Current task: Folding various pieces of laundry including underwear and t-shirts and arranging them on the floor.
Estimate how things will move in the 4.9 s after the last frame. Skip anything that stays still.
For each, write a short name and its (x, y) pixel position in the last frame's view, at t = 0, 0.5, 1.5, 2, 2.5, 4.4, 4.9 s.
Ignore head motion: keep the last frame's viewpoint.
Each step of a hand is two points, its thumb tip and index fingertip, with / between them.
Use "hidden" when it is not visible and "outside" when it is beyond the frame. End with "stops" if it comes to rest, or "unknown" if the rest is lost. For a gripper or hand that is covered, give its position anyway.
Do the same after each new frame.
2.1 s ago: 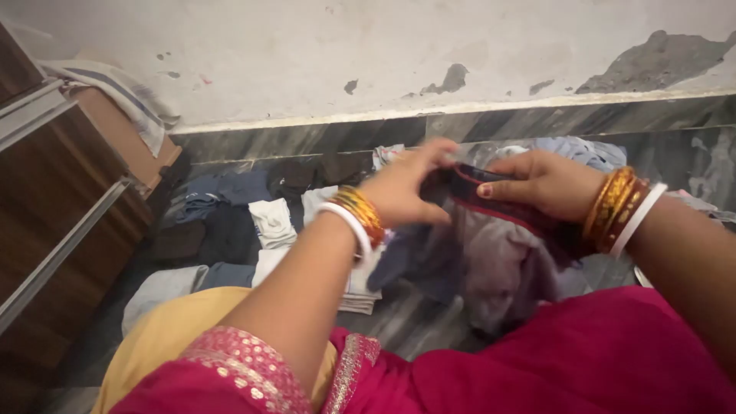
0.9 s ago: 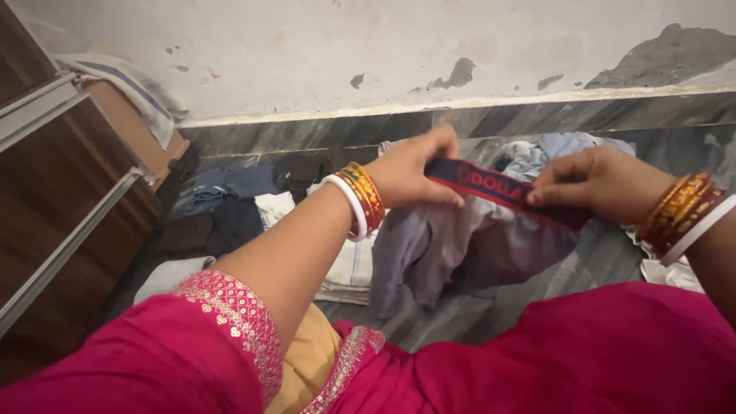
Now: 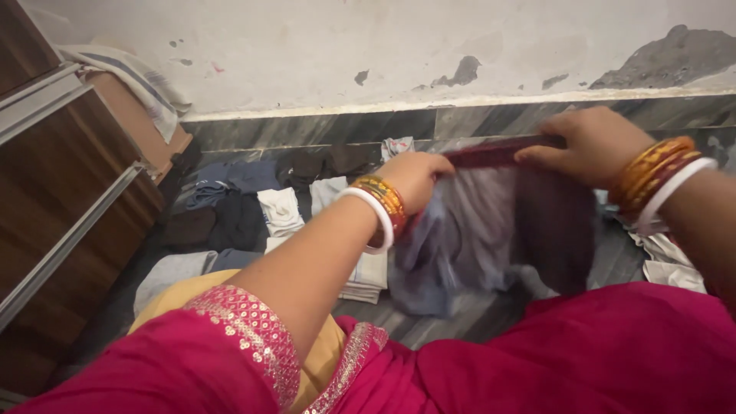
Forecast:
blue boxer briefs with red waistband: (495, 224) (427, 214) (484, 169) (476, 248) (503, 263) (483, 252) (400, 324)
gray t-shirt with dark collar: (685, 194) (685, 194) (685, 194) (685, 194) (685, 194) (672, 210) (560, 259)
left hand: (426, 189)/(452, 181) (440, 192)/(423, 138) (437, 168)/(422, 129) (429, 264)/(416, 224) (495, 287)/(494, 262) (479, 286)/(471, 251) (493, 253)/(501, 252)
right hand: (524, 161)/(542, 147) (459, 200)/(464, 184) (551, 192)/(549, 179) (475, 301)/(462, 286) (501, 257)/(504, 245) (676, 174)/(678, 176) (514, 275)/(514, 277)

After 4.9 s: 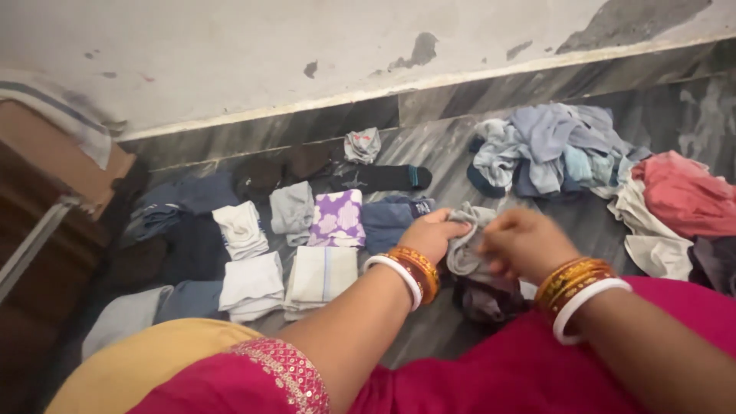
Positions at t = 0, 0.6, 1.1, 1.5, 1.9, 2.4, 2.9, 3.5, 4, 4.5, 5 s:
gray t-shirt with dark collar: (474, 251) (458, 223) (353, 165) (342, 255) (388, 280) (426, 255) (388, 218) (351, 162) (338, 184) (371, 257) (385, 259)
left hand: (464, 216)/(473, 213) (387, 190)/(384, 163) (260, 111)/(268, 116) (305, 166)/(309, 174) (344, 189)/(350, 201) (398, 207)/(403, 192) (228, 109)/(224, 112) (170, 38)/(170, 38) (193, 177)/(200, 149) (272, 201)/(269, 187) (322, 258)/(295, 250)
right hand: (486, 236)/(487, 238) (546, 118)/(547, 126) (478, 137)/(472, 155) (470, 178)/(458, 184) (462, 163)/(446, 157) (465, 111)/(440, 118) (563, 59)/(545, 61) (511, 51)/(504, 33) (507, 165)/(512, 163) (473, 205)/(474, 208) (459, 263)/(466, 258)

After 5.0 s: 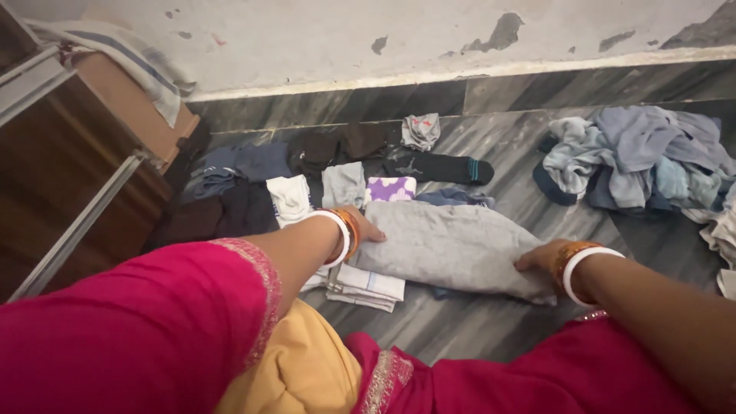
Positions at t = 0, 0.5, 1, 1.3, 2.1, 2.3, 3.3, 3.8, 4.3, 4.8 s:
gray t-shirt with dark collar: (451, 247) (477, 171) (455, 260) (447, 253) (493, 204) (574, 175) (590, 255) (586, 249) stops
coral pink vest with gray trim: outside outside outside outside outside outside outside outside (672, 251) (644, 72)
left hand: (383, 239)/(356, 229) (375, 169)/(375, 180) (396, 247)/(377, 253) (410, 218)/(406, 214) (473, 169)/(454, 127) (523, 169)/(489, 106) (573, 300)/(569, 275) (634, 262)/(626, 232) (593, 197)/(618, 214) outside/(599, 1)
right hand: (522, 265)/(529, 261) (567, 172)/(560, 169) (532, 244)/(533, 246) (487, 210)/(493, 181) (531, 193)/(496, 214) (599, 161)/(564, 184) (711, 250)/(714, 248) outside (595, 237)/(604, 199) (690, 198)/(706, 188)

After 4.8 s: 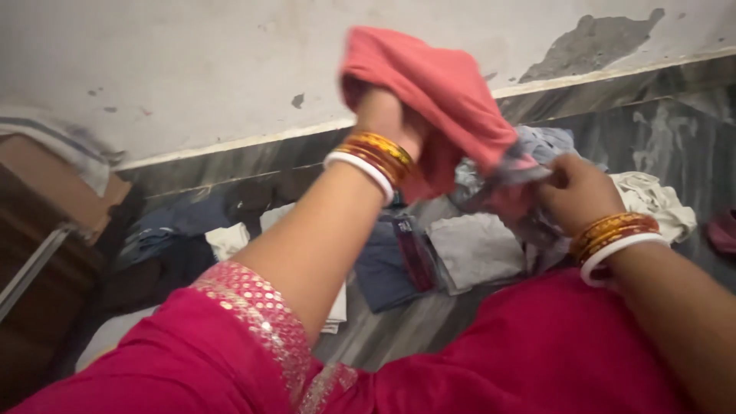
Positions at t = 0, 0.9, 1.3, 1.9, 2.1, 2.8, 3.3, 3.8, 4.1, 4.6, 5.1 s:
coral pink vest with gray trim: (437, 103) (333, 190) (341, 216) (353, 177) (351, 166) (349, 157) (319, 166) (331, 185) (341, 206) (336, 176) (383, 244)
left hand: (388, 57)/(422, 55) (287, 129)/(337, 129) (286, 141)/(339, 149) (235, 131)/(226, 99) (229, 139)/(205, 113) (182, 136)/(170, 120) (137, 90)/(147, 80) (242, 110)/(245, 100) (336, 132)/(334, 113) (273, 98)/(269, 83) (346, 241)/(349, 232)
right hand: (532, 190)/(542, 181) (485, 228)/(490, 240) (364, 196)/(330, 210) (448, 93)/(432, 104) (451, 74)/(450, 67) (439, 96)/(449, 79) (457, 101)/(469, 102) (420, 81)/(418, 82) (355, 110)/(337, 115) (398, 132)/(396, 120) (435, 244)/(421, 234)

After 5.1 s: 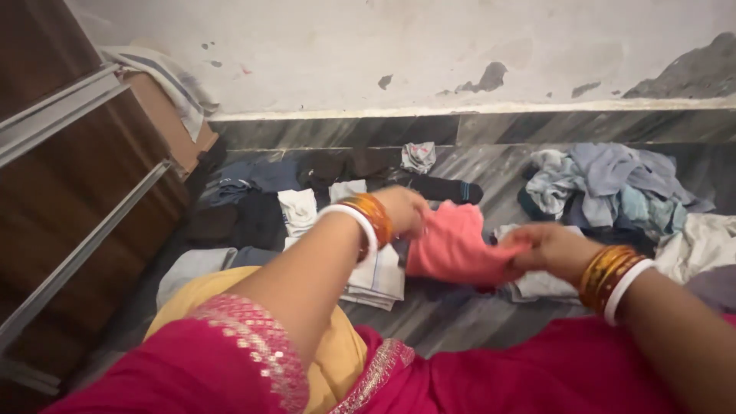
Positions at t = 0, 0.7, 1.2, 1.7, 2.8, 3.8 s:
coral pink vest with gray trim: (460, 245) (457, 262) (462, 256) (492, 241) (580, 267) (567, 288)
left hand: (421, 233)/(425, 226) (438, 279)/(435, 242) (468, 314)/(456, 260) (469, 196)/(483, 204) (534, 254)/(503, 232) (564, 336)/(546, 281)
right hand: (514, 258)/(499, 244) (484, 269)/(499, 246) (489, 278)/(487, 239) (510, 235)/(518, 210) (601, 263)/(582, 240) (586, 288)/(575, 271)

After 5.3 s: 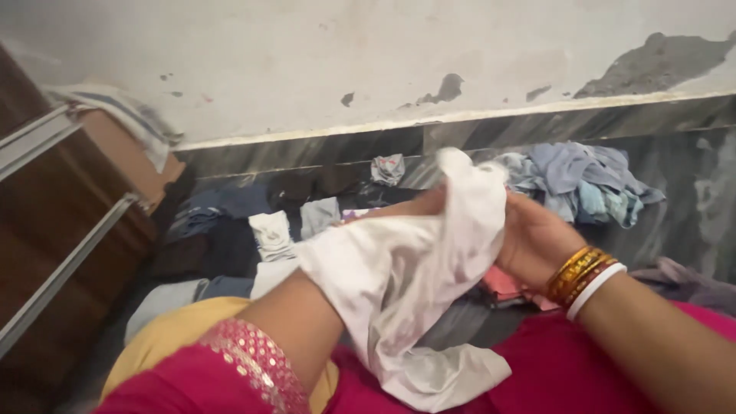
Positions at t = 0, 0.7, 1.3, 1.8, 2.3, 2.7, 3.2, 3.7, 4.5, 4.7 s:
white t-shirt: (414, 270) (399, 220) (413, 222) (386, 224) (398, 247) (391, 275) (386, 270) (398, 277) (376, 164) (399, 162)
left hand: (460, 192)/(484, 208) (307, 147)/(306, 148) (361, 211)/(392, 192) (283, 146)/(290, 140) (314, 207)/(324, 209) (322, 302)/(306, 294) (308, 237)/(307, 239) (316, 266)/(305, 267) (230, 44)/(225, 63) (218, 13)/(217, 36)
right hand: (498, 185)/(457, 193) (506, 144)/(506, 137) (539, 105)/(518, 99) (511, 145)/(518, 138) (439, 180)/(433, 176) (447, 250)/(457, 238) (430, 260)/(427, 259) (423, 269)/(423, 267) (508, 105)/(494, 118) (561, 86)/(545, 86)

